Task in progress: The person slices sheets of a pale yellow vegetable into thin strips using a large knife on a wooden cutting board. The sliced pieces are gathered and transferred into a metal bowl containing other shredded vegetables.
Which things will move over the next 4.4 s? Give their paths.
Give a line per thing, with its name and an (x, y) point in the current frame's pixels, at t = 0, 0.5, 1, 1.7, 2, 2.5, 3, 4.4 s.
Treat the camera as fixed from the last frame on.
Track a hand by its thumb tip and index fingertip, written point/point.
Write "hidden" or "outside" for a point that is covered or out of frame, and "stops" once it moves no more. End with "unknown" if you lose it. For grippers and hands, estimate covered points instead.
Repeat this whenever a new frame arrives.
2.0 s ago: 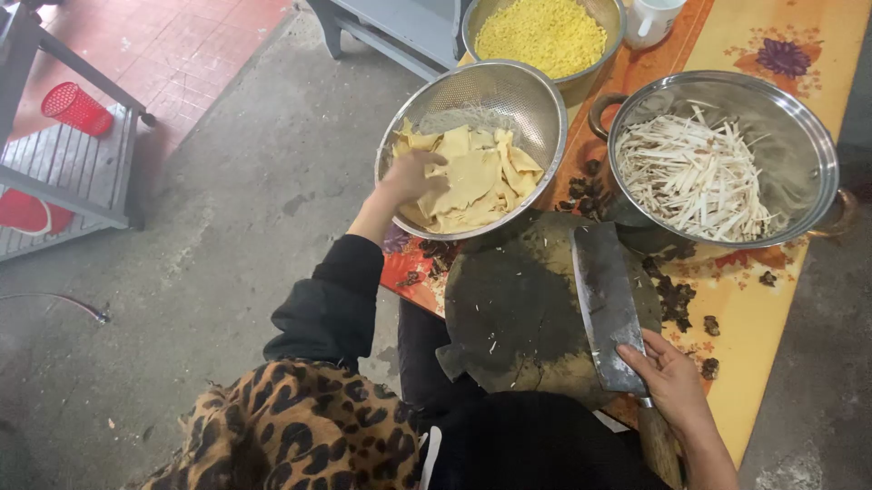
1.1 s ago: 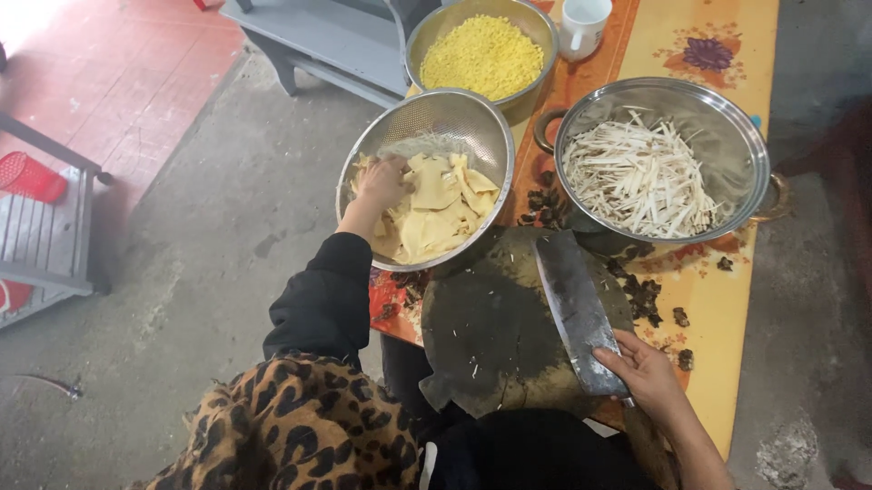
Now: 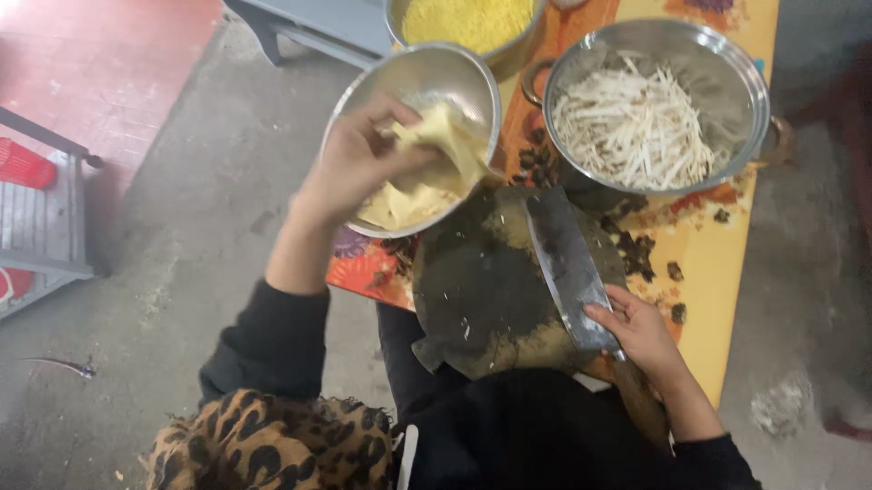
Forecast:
pale yellow vegetable sheet: (444, 139) (510, 273) (524, 276) (519, 263) (530, 262) (529, 265) (531, 265) (506, 282)
left hand: (431, 156)/(419, 133) (489, 261)/(495, 253) (508, 272)/(507, 260) (505, 269)/(503, 259) (517, 285)/(524, 282) (521, 286)/(524, 278) (519, 296)/(526, 289) (511, 287)/(497, 277)
right hand: (590, 309)/(603, 288) (589, 304)/(591, 285) (587, 306)/(588, 288) (590, 308)/(592, 288) (592, 308)/(592, 289) (625, 334)/(615, 308) (607, 326)/(598, 309) (613, 331)/(602, 309)

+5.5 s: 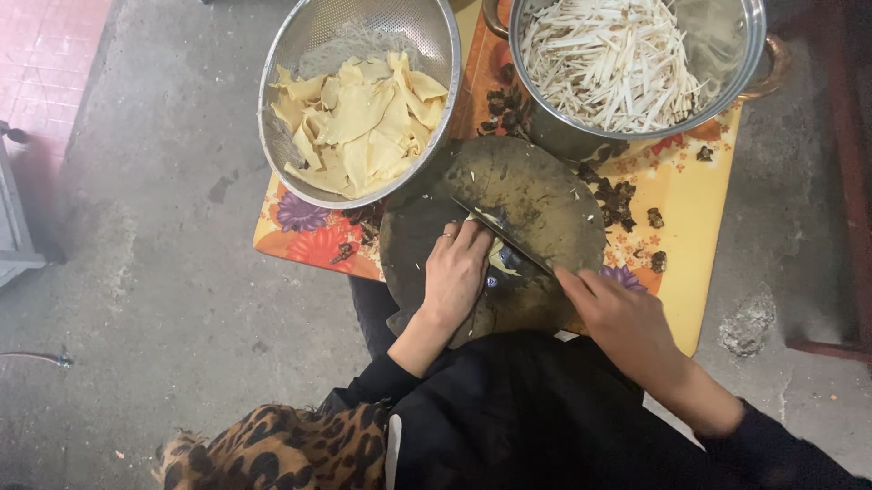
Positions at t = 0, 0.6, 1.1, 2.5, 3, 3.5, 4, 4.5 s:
large cleaver with wooden handle: (529, 253) (515, 249) (517, 252) (520, 260) (515, 255) (502, 245) (511, 262) (508, 262)
pale yellow vegetable sheet: (492, 245) (492, 246) (493, 243) (488, 232) stops
left hand: (482, 244)/(487, 240) (483, 244)/(488, 241) (485, 246)/(485, 247) (479, 256)/(484, 248) (479, 253)/(482, 248) (481, 256)/(485, 251) (479, 254)/(478, 255) (479, 256)/(478, 255)
right hand: (579, 295)/(558, 269) (554, 281)/(540, 260) (559, 286)/(544, 264) (552, 291)/(540, 268) (548, 284)/(542, 267) (534, 273)/(526, 251) (551, 297)/(534, 274) (546, 297)/(530, 274)

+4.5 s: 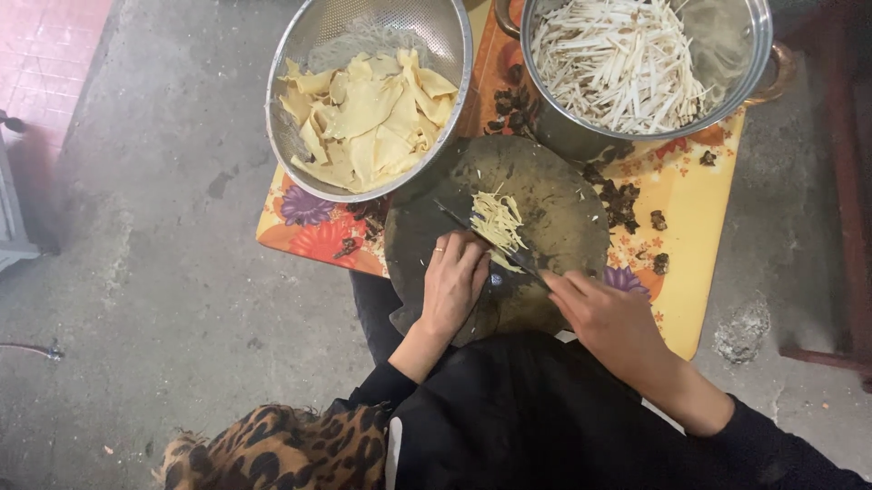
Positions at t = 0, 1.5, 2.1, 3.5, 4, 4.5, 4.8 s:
large cleaver with wooden handle: (515, 260) (507, 254) (499, 249) (502, 261) (505, 267) (503, 267) (489, 257)
left hand: (485, 254)/(485, 252) (481, 256)/(484, 255) (479, 258)/(483, 254) (479, 260)/(481, 255) (476, 261)/(475, 257) (476, 266)/(475, 260) (477, 270)/(476, 263)
right hand: (552, 295)/(537, 272) (528, 284)/(521, 266) (528, 283)/(523, 269) (537, 292)/(527, 278) (538, 301)/(526, 282) (533, 292)/(527, 279) (518, 279)/(518, 268)

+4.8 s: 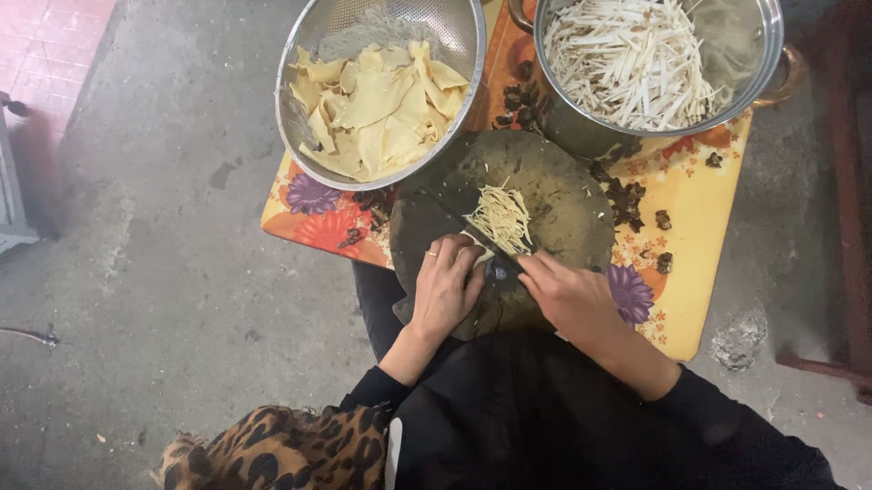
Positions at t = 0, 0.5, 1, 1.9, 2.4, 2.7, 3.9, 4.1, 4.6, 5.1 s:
large cleaver with wooden handle: (493, 249) (490, 251) (487, 254) (493, 265) (492, 266) (486, 252) (484, 259) (489, 270) stops
left hand: (481, 263)/(481, 255) (478, 265)/(481, 258) (477, 265)/(478, 262) (474, 265)/(468, 270) (468, 268)/(469, 264) (469, 270)/(470, 261) (465, 268)/(464, 263) stops
right hand: (522, 272)/(522, 261) (519, 279)/(516, 269) (518, 281)/(513, 273) (528, 294)/(521, 281) (527, 294)/(516, 279) (518, 280)/(512, 267) (516, 289)/(510, 276) stops

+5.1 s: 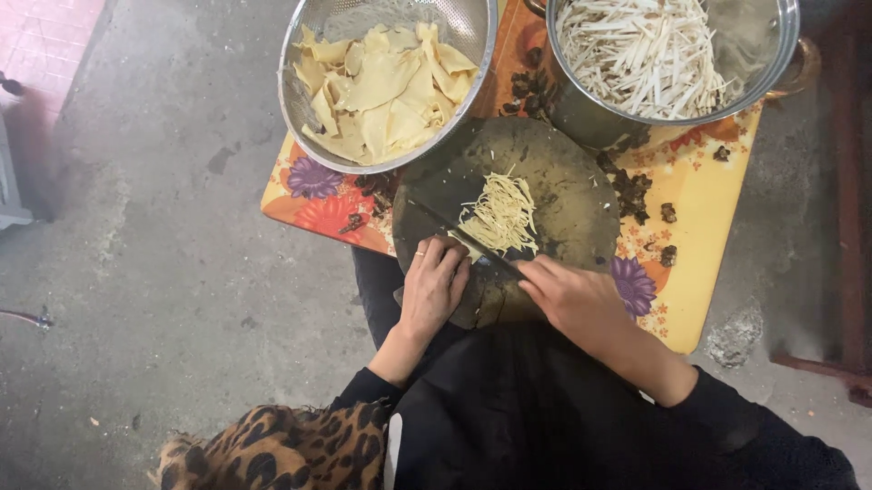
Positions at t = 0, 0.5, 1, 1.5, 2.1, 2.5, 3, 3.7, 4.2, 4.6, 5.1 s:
large cleaver with wooden handle: (493, 257) (488, 251) (484, 247) (484, 249) (482, 251) (475, 250) (474, 254) (538, 247) (578, 225) (577, 228) (564, 239)
pale yellow vegetable sheet: (500, 215) (502, 213) (502, 213) (502, 215) (500, 214) (498, 214) (499, 215) (492, 224) (510, 229) (493, 242) (521, 157)
left hand: (466, 258)/(465, 256) (466, 258)/(462, 258) (461, 259)/(463, 257) (460, 259)/(462, 259) (456, 257)/(455, 258) (455, 258)/(454, 259) (452, 262)/(451, 262) (471, 245)/(463, 224) (474, 254)/(535, 204) (474, 253)/(497, 227) (509, 192)/(529, 164)
right hand: (522, 284)/(517, 268) (519, 280)/(513, 267) (515, 276)/(511, 258) (513, 275)/(510, 262) (512, 280)/(509, 266) (506, 277)/(503, 261) (506, 280)/(503, 266) (562, 283)/(566, 262) (599, 272)/(604, 262) (593, 271)/(603, 258) (577, 278)/(581, 261)

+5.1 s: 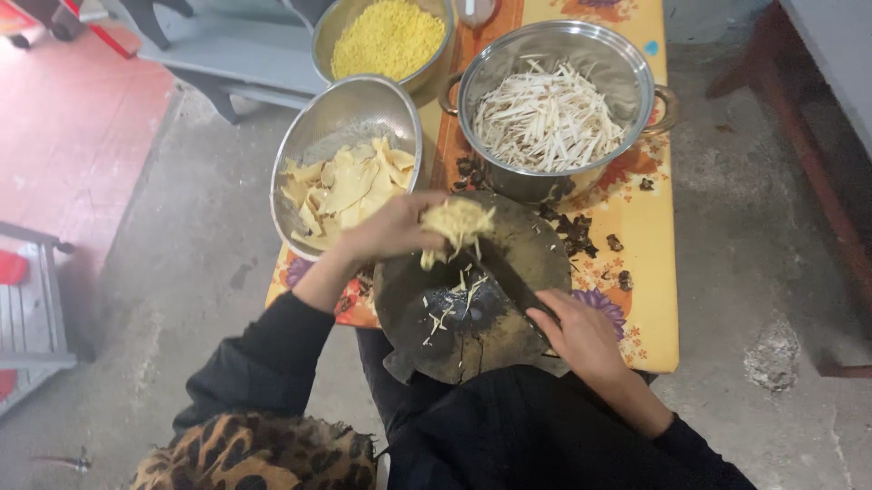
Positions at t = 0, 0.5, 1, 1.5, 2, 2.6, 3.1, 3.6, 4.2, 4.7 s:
large cleaver with wooden handle: (512, 283) (502, 283) (508, 290) (590, 169) (664, 173) (577, 266) (545, 290) (549, 298) (561, 293) (534, 303)
pale yellow vegetable sheet: (456, 223) (547, 112) stops
pale yellow vegetable sheet: hidden hidden hidden hidden hidden hidden hidden (323, 185) (389, 149) (331, 133)
left hand: (443, 251)/(455, 227) (539, 127)/(526, 74) (508, 351)/(520, 282) (556, 230)/(604, 154) (571, 188)/(571, 117) (444, 170)/(462, 135) (349, 203)/(339, 183) (332, 184)/(340, 177) (401, 158)/(378, 139) (326, 132)/(330, 121)
right hand: (530, 314)/(533, 299) (527, 321)/(525, 296) (539, 309)/(519, 295) (625, 190)/(622, 197) (711, 192)/(705, 195) (597, 310)/(603, 290) (567, 323)/(570, 312) (570, 337)/(578, 323) (585, 337)/(597, 328) (562, 338)/(564, 317)

